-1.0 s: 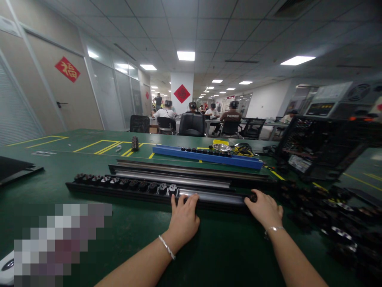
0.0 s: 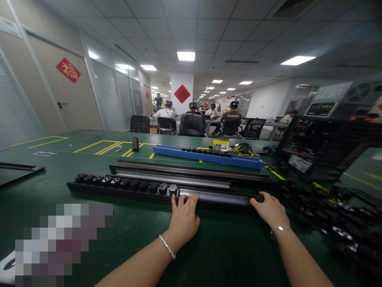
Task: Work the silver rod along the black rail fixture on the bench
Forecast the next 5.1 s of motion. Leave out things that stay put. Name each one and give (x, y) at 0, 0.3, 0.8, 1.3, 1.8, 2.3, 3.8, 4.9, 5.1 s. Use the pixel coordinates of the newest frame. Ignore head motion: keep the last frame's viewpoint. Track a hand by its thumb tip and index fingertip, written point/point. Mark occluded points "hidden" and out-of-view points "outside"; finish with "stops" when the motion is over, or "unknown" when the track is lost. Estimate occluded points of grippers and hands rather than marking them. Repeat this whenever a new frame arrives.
black socket module: (260, 198) (262, 197) (267, 198) (271, 199) (278, 200) (286, 202) hidden hidden hidden
left hand: (194, 215)/(200, 196) (194, 216)/(199, 196) (194, 215)/(200, 196) (194, 215)/(200, 196) (193, 216)/(200, 197) (194, 216)/(200, 197) (188, 198)/(184, 186) (189, 200)/(187, 188) (190, 200)/(187, 188)
right hand: (253, 197)/(260, 193) (256, 197)/(262, 194) (262, 198)/(266, 193) (265, 199)/(268, 195) (272, 199)/(274, 197) (279, 202)/(280, 199) (281, 199)/(276, 194) (243, 197)/(238, 193) (243, 197)/(238, 193)

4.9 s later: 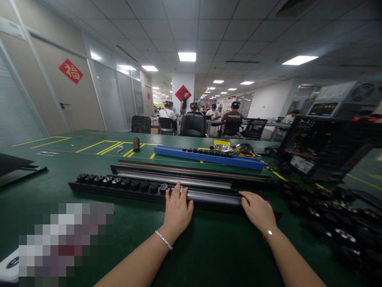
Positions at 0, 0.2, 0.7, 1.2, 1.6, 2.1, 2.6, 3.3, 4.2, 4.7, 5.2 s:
black socket module: (178, 191) (179, 190) (182, 191) (184, 192) (186, 192) (189, 192) (191, 192) (195, 193) (201, 193) (204, 193) (204, 193)
left hand: (189, 201)/(187, 189) (190, 201)/(188, 188) (188, 201)/(182, 185) (189, 202)/(185, 185) (190, 202)/(185, 185) (190, 204)/(184, 190) (191, 205)/(188, 191) (191, 207)/(191, 192) (192, 210)/(195, 193) stops
right hand: (244, 198)/(239, 194) (244, 198)/(239, 193) (243, 198)/(238, 193) (234, 199)/(231, 192) (234, 199)/(231, 192) (234, 199)/(231, 192) (235, 199)/(231, 192) (220, 199)/(216, 192) (198, 193)/(199, 188) (202, 194)/(203, 188) (202, 194)/(203, 189)

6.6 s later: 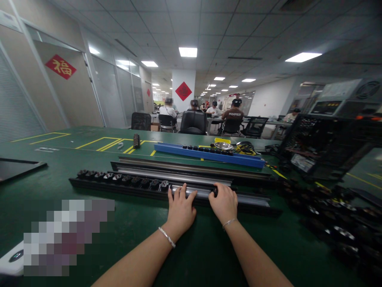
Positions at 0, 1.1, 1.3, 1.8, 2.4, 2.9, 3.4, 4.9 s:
black socket module: (215, 191) (223, 191) (225, 190) (229, 191) (234, 193) (239, 193) (244, 194) (256, 195)
right hand: (214, 193)/(214, 185) (221, 193)/(224, 185) (223, 194)/(225, 184) (227, 195)/(230, 185) (232, 195)/(233, 187) (236, 195)/(237, 189) (240, 196)/(242, 190) (251, 197)/(253, 192)

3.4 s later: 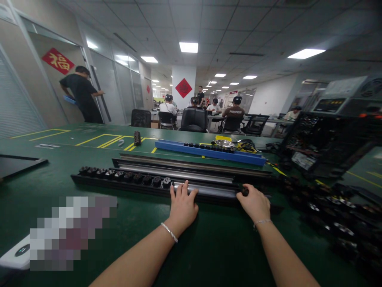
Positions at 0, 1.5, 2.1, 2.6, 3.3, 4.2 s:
black socket module: (245, 191) (257, 192) (262, 193) (265, 192) (270, 193) (281, 196)
right hand: (241, 192)/(243, 187) (253, 194)/(254, 189) (255, 193)/(260, 189) (256, 194)/(264, 190) (263, 194)/(267, 190) (273, 196)/(277, 193)

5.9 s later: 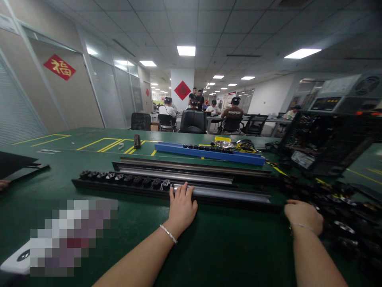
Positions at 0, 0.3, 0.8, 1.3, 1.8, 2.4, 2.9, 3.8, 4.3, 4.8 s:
black socket module: (167, 184) (167, 184) (168, 185) (169, 185) (171, 184) (173, 185) (176, 185) (180, 186) (182, 186) (184, 186)
left hand: (194, 200)/(193, 187) (187, 194)/(186, 182) (182, 191)/(178, 180) (181, 190)/(180, 183) (181, 191)/(180, 183) (183, 192)/(180, 184) (185, 192)/(182, 185) (188, 194)/(188, 184) (189, 194)/(189, 184) (191, 196)/(191, 185)

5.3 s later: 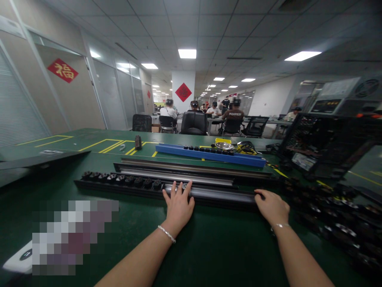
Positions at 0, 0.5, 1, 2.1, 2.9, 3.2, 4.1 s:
black socket module: (186, 187) (187, 188) (190, 189) (193, 189) (197, 188) (198, 189) (201, 189)
left hand: (191, 198)/(190, 181) (189, 197)/(182, 183) (191, 199)/(187, 184) (190, 201)/(189, 185) (191, 202)/(193, 186) stops
right hand: (259, 195)/(255, 192) (259, 195)/(255, 192) (258, 195)/(255, 192) (253, 195)/(249, 191) (203, 197)/(202, 187) (198, 193)/(200, 185) (201, 191)/(203, 185)

